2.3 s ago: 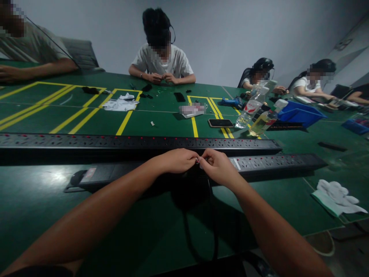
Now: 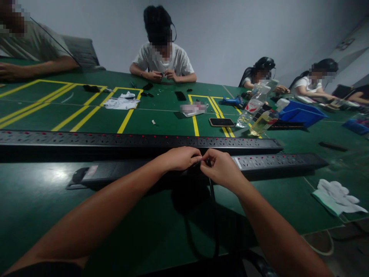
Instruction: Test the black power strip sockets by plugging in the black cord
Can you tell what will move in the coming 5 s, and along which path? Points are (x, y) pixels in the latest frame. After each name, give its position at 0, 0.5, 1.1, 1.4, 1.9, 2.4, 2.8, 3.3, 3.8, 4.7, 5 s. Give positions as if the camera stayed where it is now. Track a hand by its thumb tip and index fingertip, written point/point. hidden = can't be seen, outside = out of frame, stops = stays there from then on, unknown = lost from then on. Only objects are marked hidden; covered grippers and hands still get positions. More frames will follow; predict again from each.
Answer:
black power cord with plug: (214, 212) (223, 204) (199, 211) (195, 213) (193, 212) (194, 214) (196, 211) (196, 211) (212, 211) stops
shorter black power strip: (202, 168) (206, 167) (201, 168) (201, 169) (200, 168) (200, 169) (202, 167) (211, 169) (214, 168) stops
left hand: (203, 159)/(200, 160) (203, 158)/(201, 159) (191, 160)/(196, 159) (193, 149)/(194, 152) (191, 134)/(195, 140) (192, 136)/(195, 142) (195, 142)/(196, 148) (193, 163)/(194, 163) (201, 159)/(196, 164) stops
right hand: (203, 162)/(203, 163) (208, 153)/(211, 153) (189, 162)/(188, 161) (187, 162)/(188, 163) (186, 161)/(185, 161) (186, 162)/(186, 161) (197, 177)/(198, 155) (215, 177)/(209, 158) (201, 167)/(201, 162) (200, 167)/(203, 164) (202, 166)/(202, 165)

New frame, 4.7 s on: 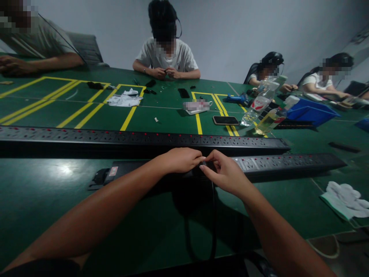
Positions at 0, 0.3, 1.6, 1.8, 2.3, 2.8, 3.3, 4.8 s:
black power cord with plug: (214, 212) (215, 212) (205, 215) (199, 217) (198, 218) (198, 218) (197, 213) (209, 214)
shorter black power strip: (218, 168) (218, 168) (217, 169) (216, 170) (217, 170) (218, 169) (218, 167) (225, 169)
left hand: (205, 160)/(198, 164) (206, 160)/(197, 164) (193, 133)/(192, 142) (193, 134)/(192, 143) (194, 138)/(192, 147) (195, 142)/(193, 149) (197, 146)/(192, 151) (199, 162)/(196, 165)
right hand: (203, 166)/(206, 163) (205, 165)/(206, 165) (190, 163)/(191, 163) (188, 164)/(189, 163) (187, 164)/(188, 164) (190, 167)/(188, 164) (199, 180)/(199, 157) (209, 165)/(204, 162)

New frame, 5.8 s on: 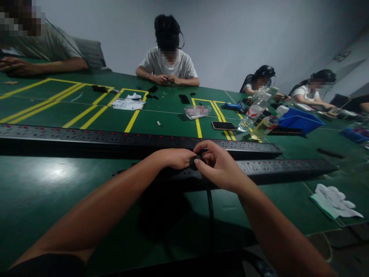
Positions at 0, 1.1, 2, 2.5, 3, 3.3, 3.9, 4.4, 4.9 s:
black power cord with plug: (211, 212) (212, 209) (197, 213) (196, 213) (193, 215) stops
left hand: (195, 165)/(195, 166) (195, 158)/(190, 163) (185, 162)/(185, 167) unknown
right hand: (198, 161)/(198, 154) (198, 161)/(198, 161) (189, 165)/(187, 162) (185, 164)/(184, 162) stops

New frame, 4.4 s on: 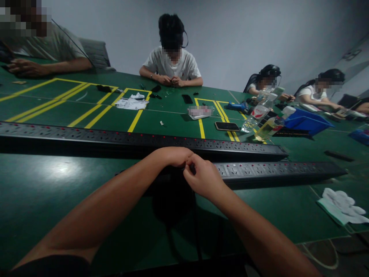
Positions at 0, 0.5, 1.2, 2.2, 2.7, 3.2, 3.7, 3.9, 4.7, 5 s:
black power cord with plug: (195, 215) (195, 216) (196, 218) (216, 214) (229, 226) (241, 231) (240, 225) stops
shorter black power strip: (225, 173) (225, 174) (225, 174) (227, 174) (226, 173) (228, 173) (228, 174) (227, 174) (203, 167) (203, 167)
left hand: (185, 165)/(189, 167) (185, 165)/(190, 167) (190, 163)/(190, 165) (195, 161)/(191, 162) (197, 157)/(190, 162) (199, 157)/(192, 161) (201, 161)/(198, 163) (206, 177)/(205, 164) (172, 179)/(182, 158) (182, 178)/(189, 158)
right hand: (188, 167)/(187, 166) (188, 167)/(187, 166) (188, 173)/(188, 165) (204, 158)/(204, 153) (224, 191)/(217, 179) (225, 203)/(216, 194) (259, 180)/(253, 158) (255, 183)/(250, 161) (224, 177)/(220, 157) (242, 175)/(240, 157)

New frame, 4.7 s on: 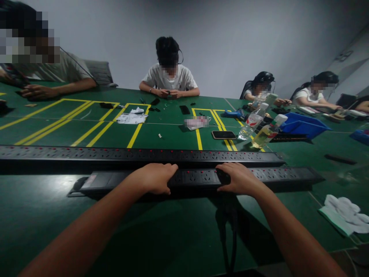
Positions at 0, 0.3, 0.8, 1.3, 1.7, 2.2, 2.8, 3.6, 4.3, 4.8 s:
shorter black power strip: (199, 179) (199, 179) (187, 179) (183, 182) (180, 155) (173, 140) (170, 142) (168, 144) (166, 149) (166, 149)
longer black power strip: (145, 158) (145, 158) (145, 158) (145, 158) (145, 158) (145, 158) (145, 158) (145, 158) (139, 160) (135, 167)
left hand: (168, 193)/(178, 171) (179, 192)/(186, 171) (167, 192)/(175, 171) (172, 195)/(179, 174) (154, 162)/(164, 142) (150, 145)/(155, 129) (150, 146)/(153, 134) (153, 145)/(155, 138) (171, 167)/(167, 148) (171, 174)/(171, 157)
right hand: (221, 189)/(215, 168) (238, 186)/(236, 166) (223, 187)/(221, 168) (237, 190)/(233, 169) (223, 168)/(225, 146) (201, 148)/(204, 133) (196, 149)/(198, 135) (197, 144)/(195, 141) (212, 165)/(216, 150) (221, 169)/(221, 153)

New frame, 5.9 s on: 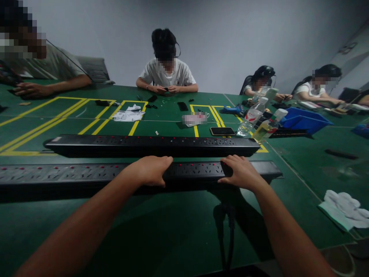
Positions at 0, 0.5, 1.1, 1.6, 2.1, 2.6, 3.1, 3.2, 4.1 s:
black power cord with plug: (232, 242) (232, 242) (235, 245) (262, 222) (255, 216) (254, 213) (254, 210) (254, 208) (254, 207)
left hand: (166, 186)/(172, 166) (170, 187)/(173, 167) (168, 185)/(174, 168) (182, 184)/(189, 161) (183, 183)/(190, 161) (185, 183)/(191, 161) (222, 181)/(228, 162) (225, 181)/(231, 163) (225, 180)/(232, 162)
right hand: (219, 180)/(220, 161) (220, 180)/(220, 161) (228, 212)/(226, 199) (248, 166)/(249, 164) (239, 163)/(240, 163) (237, 165)/(238, 165) (236, 161)/(238, 162) stops

